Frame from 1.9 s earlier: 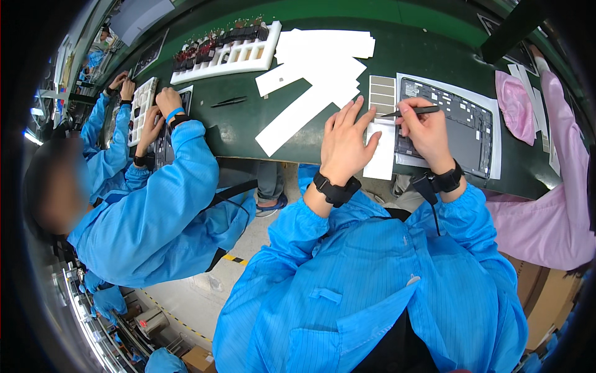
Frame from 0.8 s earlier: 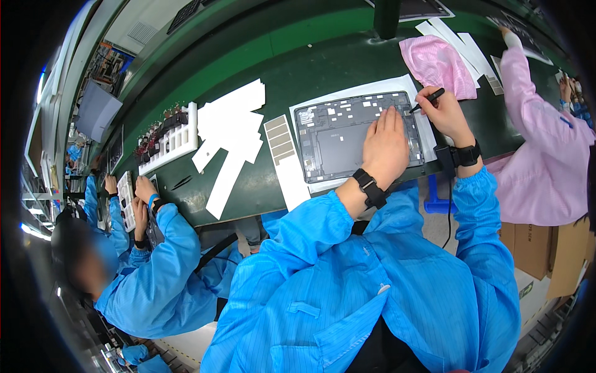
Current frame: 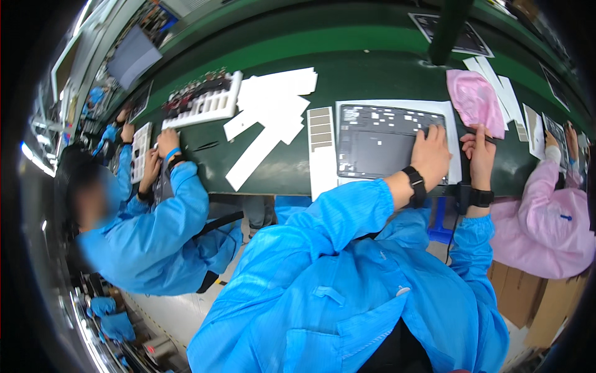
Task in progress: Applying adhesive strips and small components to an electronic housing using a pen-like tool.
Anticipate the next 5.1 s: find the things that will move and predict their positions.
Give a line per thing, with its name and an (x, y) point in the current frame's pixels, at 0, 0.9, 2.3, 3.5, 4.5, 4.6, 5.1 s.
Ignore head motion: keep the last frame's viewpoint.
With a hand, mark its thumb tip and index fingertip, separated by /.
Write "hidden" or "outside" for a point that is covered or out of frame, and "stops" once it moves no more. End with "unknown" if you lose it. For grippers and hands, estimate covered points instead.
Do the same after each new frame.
black tweezers: (481, 136) (454, 158) (460, 168) hidden (469, 167) stops
gray tablet housing on white liner: (391, 141) (399, 134) (262, 38) stops
gray tablet housing on white liner: hidden hidden (429, 33) (413, 131) (404, 143) stops
left hand: (448, 156)/(441, 135) (353, 108)/(341, 109) (385, 26)/(381, 30) (340, 106)/(340, 104) (253, 78)/(257, 51) (208, 70)/(214, 33) (117, 265)/(104, 215)
right hand: (480, 126)/(469, 126) (449, 151)/(454, 153) (455, 163)/(453, 162) (478, 148)/(471, 137) (462, 161)/(465, 160) stops

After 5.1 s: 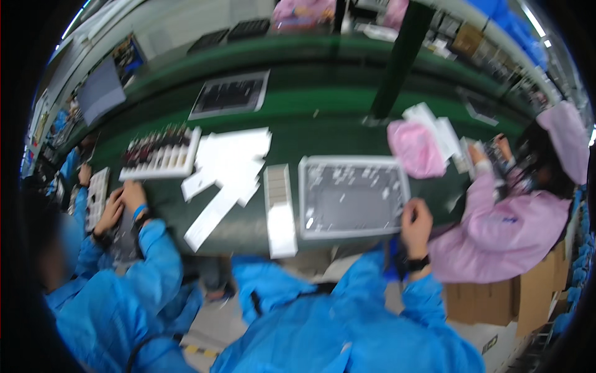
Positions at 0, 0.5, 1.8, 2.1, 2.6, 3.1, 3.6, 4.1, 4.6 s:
black tweezers: (414, 211) (426, 202) (304, 201) (346, 196) (339, 209) (340, 210) (360, 203) (317, 192) (315, 191)
left hand: (98, 314)/(85, 258) (251, 216)/(252, 208) (294, 227)/(281, 199) (287, 221)/(278, 196) (304, 227)/(305, 210) (310, 232)/(311, 214) (321, 234)/(314, 211) (295, 218)/(286, 193) unknown
right hand: (409, 207)/(410, 205) (425, 195)/(415, 189) (297, 198)/(293, 196) (342, 189)/(336, 186) (333, 204)/(330, 202) (332, 206)/(329, 205) (360, 195)/(353, 198) (309, 189)/(308, 193) (310, 188)/(308, 192)

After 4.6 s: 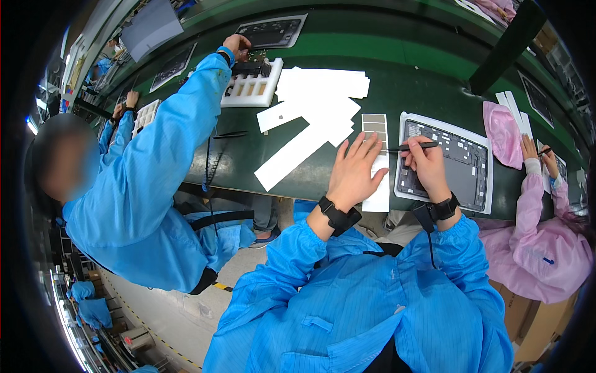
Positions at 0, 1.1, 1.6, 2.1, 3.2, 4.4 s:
black tweezers: (412, 146) (498, 193) (495, 193) (497, 193) (400, 132) (441, 123)
right hand: (408, 142)/(403, 146) (497, 187)/(492, 187) (494, 188)/(491, 187) (494, 190)/(492, 189) (392, 126)/(391, 131) (441, 115)/(434, 114)

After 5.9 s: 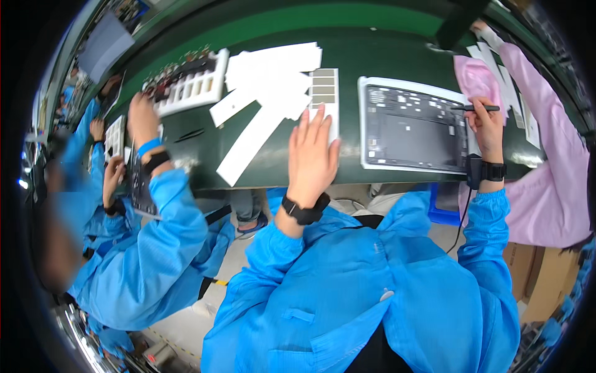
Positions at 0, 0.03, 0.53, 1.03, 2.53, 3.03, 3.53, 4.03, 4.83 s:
black tweezers: (476, 108) (484, 115) (482, 122) (480, 119) (492, 133) (481, 143) stops
gray tablet housing on white liner: (414, 128) (414, 128) (414, 128) (414, 128) (414, 128) (424, 124) (389, 9) (341, 4) outside
left hand: (340, 142)/(337, 121) (340, 141)/(336, 120) (443, 180)/(450, 158) (440, 181)/(447, 158) (449, 143)/(443, 127) (376, 112)/(363, 114) outside outside (364, 88)/(357, 81)
right hand: (472, 101)/(466, 99) (484, 109)/(478, 107) (478, 118)/(474, 120) (476, 117)/(474, 119) (494, 133)/(485, 128) (471, 149)/(473, 145) (469, 150)/(472, 150) (468, 153)/(470, 152) (472, 149)/(475, 143)

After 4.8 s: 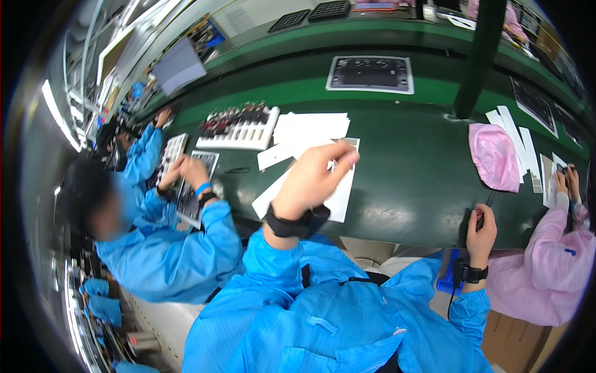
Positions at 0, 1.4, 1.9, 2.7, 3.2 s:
black tweezers: (484, 211) (471, 208) (471, 206) (463, 199) (463, 206)
gray tablet housing on white liner: (534, 104) (534, 104) (534, 104) (534, 104) (511, 92)
left hand: (354, 160)/(353, 154) (347, 220)/(347, 196) (344, 202)/(344, 190) (458, 70)/(459, 71) (486, 75)/(480, 73)
right hand: (475, 213)/(478, 207) (467, 220)/(467, 201) (470, 208)/(471, 197) (460, 219)/(466, 204) (455, 220)/(460, 202)

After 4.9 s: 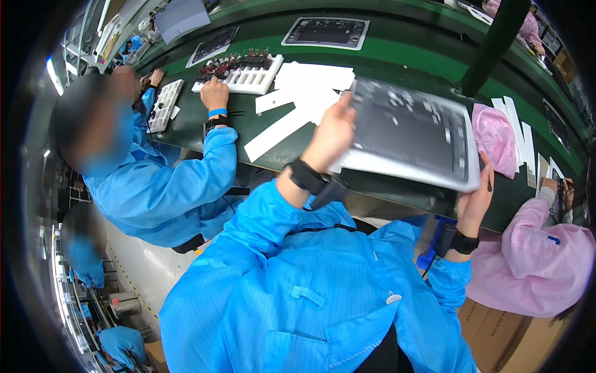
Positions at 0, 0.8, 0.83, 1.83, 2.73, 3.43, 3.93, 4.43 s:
black tweezers: (489, 182) (469, 173) (468, 173) (378, 139) (374, 138) (372, 140) (396, 162) (394, 162)
gray tablet housing on white liner: (410, 133) (409, 156) (408, 156) (400, 145) stops
left hand: (350, 110)/(347, 98) (340, 164)/(341, 142) (341, 164)/(342, 143) (339, 172)/(351, 158) (339, 172)/(351, 158) (340, 171)/(351, 157) (342, 167)/(349, 154) (358, 177)/(361, 156)
right hand: (485, 166)/(480, 154) (463, 172)/(469, 157) (463, 173)/(469, 157) (372, 134)/(370, 135) (368, 132)/(366, 132) (366, 135)/(364, 135) (391, 155)/(387, 155) (389, 156)/(385, 157)

